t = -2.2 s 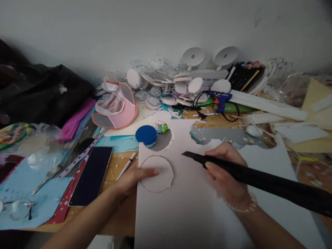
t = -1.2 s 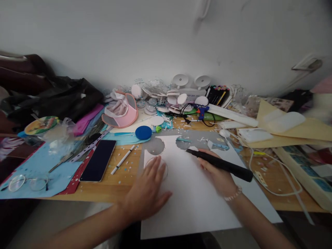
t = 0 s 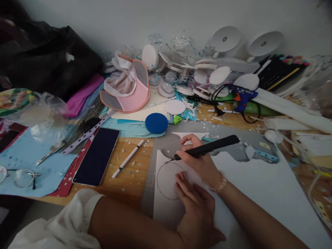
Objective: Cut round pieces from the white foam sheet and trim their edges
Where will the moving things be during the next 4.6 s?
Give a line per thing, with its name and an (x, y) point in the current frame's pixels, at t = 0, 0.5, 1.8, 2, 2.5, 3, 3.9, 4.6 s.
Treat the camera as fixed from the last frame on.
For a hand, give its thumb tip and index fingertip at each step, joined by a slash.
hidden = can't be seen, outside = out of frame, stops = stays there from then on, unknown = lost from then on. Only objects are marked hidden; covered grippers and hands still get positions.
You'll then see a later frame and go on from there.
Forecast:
black utility knife: (205, 148) (206, 148) (197, 143) (195, 141) (193, 142) (193, 144) (191, 142) (184, 144)
right hand: (178, 151)/(183, 145) (178, 151)/(184, 145) (176, 149)/(180, 149) (175, 148)/(179, 151) (172, 153)/(176, 152) (170, 157)/(176, 155) (172, 153)/(179, 149) (166, 160)/(171, 151)

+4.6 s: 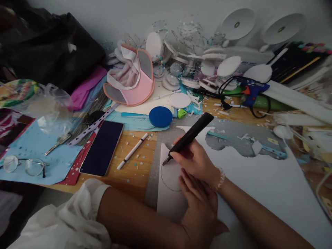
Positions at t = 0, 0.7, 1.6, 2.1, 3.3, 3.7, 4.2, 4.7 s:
black utility knife: (189, 138) (188, 135) (195, 133) (193, 136) (265, 156) (245, 163) (245, 159) (240, 160)
left hand: (231, 228)/(203, 180) (217, 216)/(196, 175) (229, 227)/(200, 179) (229, 228)/(201, 179) (191, 185)/(181, 156) (193, 182)/(186, 154) (196, 184)/(189, 158) (191, 166)/(189, 160)
right hand: (171, 153)/(175, 144) (174, 148)/(181, 143) (176, 144)/(181, 142) (174, 148)/(180, 143) (232, 147)/(230, 144) (214, 158)/(218, 162) (215, 156)/(217, 158) (212, 159)/(213, 158)

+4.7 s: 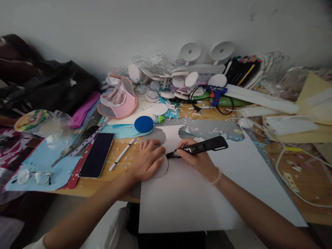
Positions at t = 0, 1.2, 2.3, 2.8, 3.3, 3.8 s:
black utility knife: (198, 148) (199, 202) (201, 195) (200, 199) (202, 199) (195, 202)
left hand: (164, 158)/(165, 155) (160, 156)/(163, 155) (172, 163)/(167, 164) (172, 160)/(168, 161) stops
right hand: (179, 150)/(180, 150) (174, 186)/(176, 185) (177, 185)/(177, 182) (174, 190)/(175, 187) (174, 186)/(176, 184) (171, 194)/(169, 189)

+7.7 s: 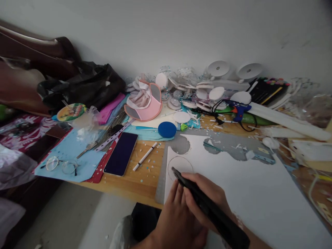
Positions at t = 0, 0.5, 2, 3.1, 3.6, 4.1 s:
black utility knife: (206, 205) (225, 182) (229, 153) (228, 158) (214, 161) (209, 171)
left hand: (210, 231)/(205, 190) (210, 234)/(198, 188) (186, 173)/(193, 165) (230, 243)/(221, 198) (216, 203)/(216, 194) (220, 207)/(217, 191)
right hand: (187, 191)/(181, 176) (199, 165)/(202, 155) (210, 145)/(210, 142) (206, 147)/(205, 142) (186, 158)/(186, 157) (180, 163)/(181, 161)

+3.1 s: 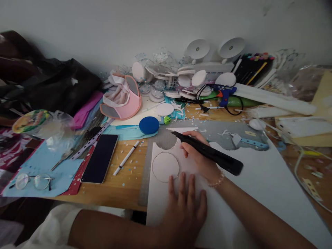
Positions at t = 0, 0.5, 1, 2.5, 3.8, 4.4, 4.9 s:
black utility knife: (207, 151) (192, 157) (187, 168) (188, 163) (188, 153) (205, 136) (213, 136)
left hand: (214, 238)/(205, 192) (200, 198)/(200, 189) (205, 200)/(202, 185) (201, 195)/(199, 187) (198, 190)/(199, 189) (167, 178)/(168, 166) (173, 174)/(171, 162)
right hand: (185, 142)/(185, 136) (164, 157)/(164, 156) (159, 163)/(161, 160) (160, 161)/(160, 160) (165, 160)/(163, 156) (185, 137)/(184, 134) (196, 131)/(194, 130)

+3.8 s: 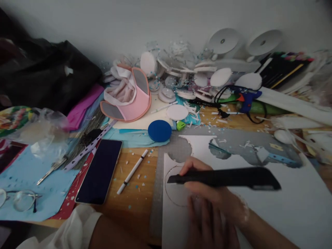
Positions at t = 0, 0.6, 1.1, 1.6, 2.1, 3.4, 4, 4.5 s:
black utility knife: (224, 178) (243, 155) (252, 155) (255, 154) (255, 154) (250, 195) (212, 170) (212, 174)
white foam sheet: (244, 211) (244, 211) (244, 211) (251, 210) stops
left hand: (227, 220)/(228, 220) (190, 205)/(191, 190) (194, 197)/(192, 181) (197, 197)/(199, 172) (197, 197)/(198, 180) (242, 245)/(223, 194) (237, 238)/(226, 193) (236, 236)/(224, 193)
right hand: (189, 183)/(186, 177) (214, 153)/(213, 149) (231, 147)/(226, 145) (229, 146)/(225, 144) (230, 145)/(226, 143) (193, 177)/(197, 174) (178, 169)/(183, 177) (174, 172)/(179, 178)

